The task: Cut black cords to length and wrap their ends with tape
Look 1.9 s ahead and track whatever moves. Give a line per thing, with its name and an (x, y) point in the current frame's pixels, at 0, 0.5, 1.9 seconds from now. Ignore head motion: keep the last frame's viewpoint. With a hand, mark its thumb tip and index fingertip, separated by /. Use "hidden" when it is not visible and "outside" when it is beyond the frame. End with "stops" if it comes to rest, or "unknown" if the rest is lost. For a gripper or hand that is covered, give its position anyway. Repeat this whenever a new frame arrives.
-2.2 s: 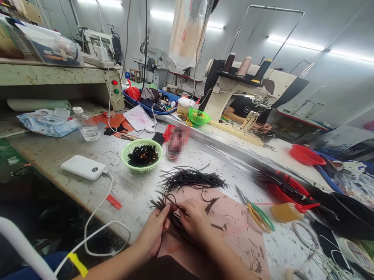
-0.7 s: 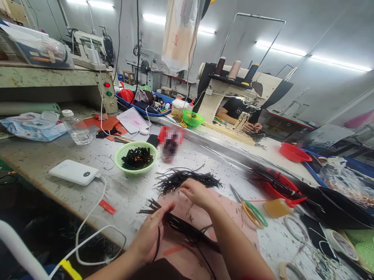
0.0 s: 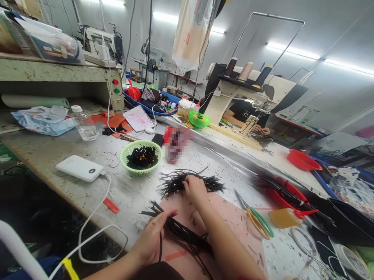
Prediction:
bundle of black cords: (180, 229) (173, 222) (172, 225)
right hand: (184, 183)/(184, 184) (175, 214)/(171, 209) (177, 216)/(174, 218)

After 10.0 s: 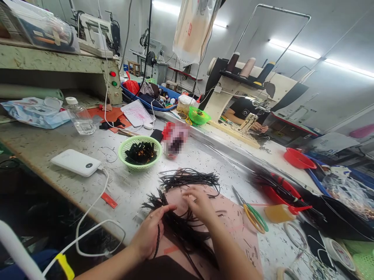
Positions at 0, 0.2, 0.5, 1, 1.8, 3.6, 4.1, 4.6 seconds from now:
bundle of black cords: (178, 226) (177, 226) (176, 224) (175, 220) (177, 222) (178, 225) (171, 220) (173, 221)
right hand: (184, 198)/(181, 199) (190, 186)/(187, 186) (170, 184)/(170, 186) (176, 204)/(173, 204) (179, 177)/(177, 177) (182, 171)/(179, 171) (177, 203)/(174, 202) (182, 192)/(179, 192)

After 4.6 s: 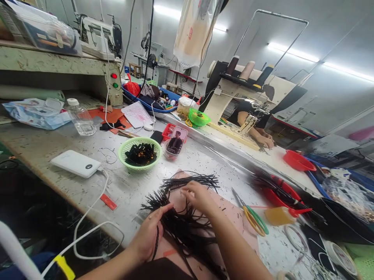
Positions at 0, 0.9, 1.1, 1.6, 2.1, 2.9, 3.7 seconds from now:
right hand: (182, 194)/(179, 194) (187, 184)/(184, 183) (178, 205)/(174, 205) (183, 191)/(180, 190) (183, 187)/(180, 186) (182, 187)/(178, 183) (183, 190)/(179, 187)

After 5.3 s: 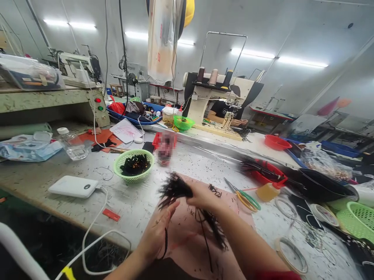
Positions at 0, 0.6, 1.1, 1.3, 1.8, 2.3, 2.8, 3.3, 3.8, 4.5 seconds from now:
bundle of black cords: (192, 199) (182, 176) (184, 173) stops
single black cord: (166, 243) (175, 237) (182, 234) (184, 232) (195, 234) (205, 235) (216, 237) (210, 227) (206, 223) (209, 228)
scissors with green and yellow handles: (243, 196) (243, 196) (243, 196) (243, 196) (243, 196) (247, 197) (229, 231) (255, 207) (251, 198) (248, 203)
left hand: (168, 211)/(177, 203) (168, 216)/(175, 225) (168, 221)/(168, 233) (189, 224)/(184, 231) (214, 231)/(206, 234) (222, 235)/(217, 235) (217, 241)/(218, 245) (185, 244)/(182, 247) (181, 239)/(178, 246) (172, 249)/(171, 256)
right hand: (189, 200)/(183, 194) (170, 181)/(170, 173) (256, 217)/(255, 216) (284, 253)/(273, 243) (282, 224)/(274, 218) (244, 206)/(245, 190) (218, 238)/(217, 214) (245, 214)/(245, 200) (245, 204)/(247, 192) (247, 208)/(247, 197)

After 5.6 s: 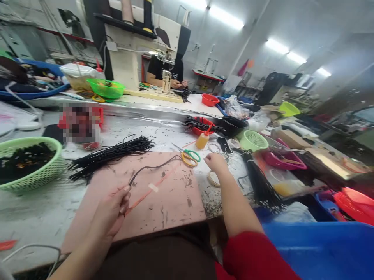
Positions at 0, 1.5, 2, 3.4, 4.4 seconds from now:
single black cord: (151, 166) (168, 183) (164, 178) (180, 191) (183, 198)
roll of beige tape: (214, 180) (178, 206) (181, 203) (179, 204) (178, 192)
left hand: (133, 187)/(127, 194) (156, 207)/(153, 211) (153, 201)/(150, 201) (155, 207)/(155, 210) (158, 211)/(153, 218)
right hand: (204, 159)/(204, 161) (166, 201)/(164, 204) (157, 202)/(159, 202) (154, 205)/(154, 208) (172, 193)/(166, 197)

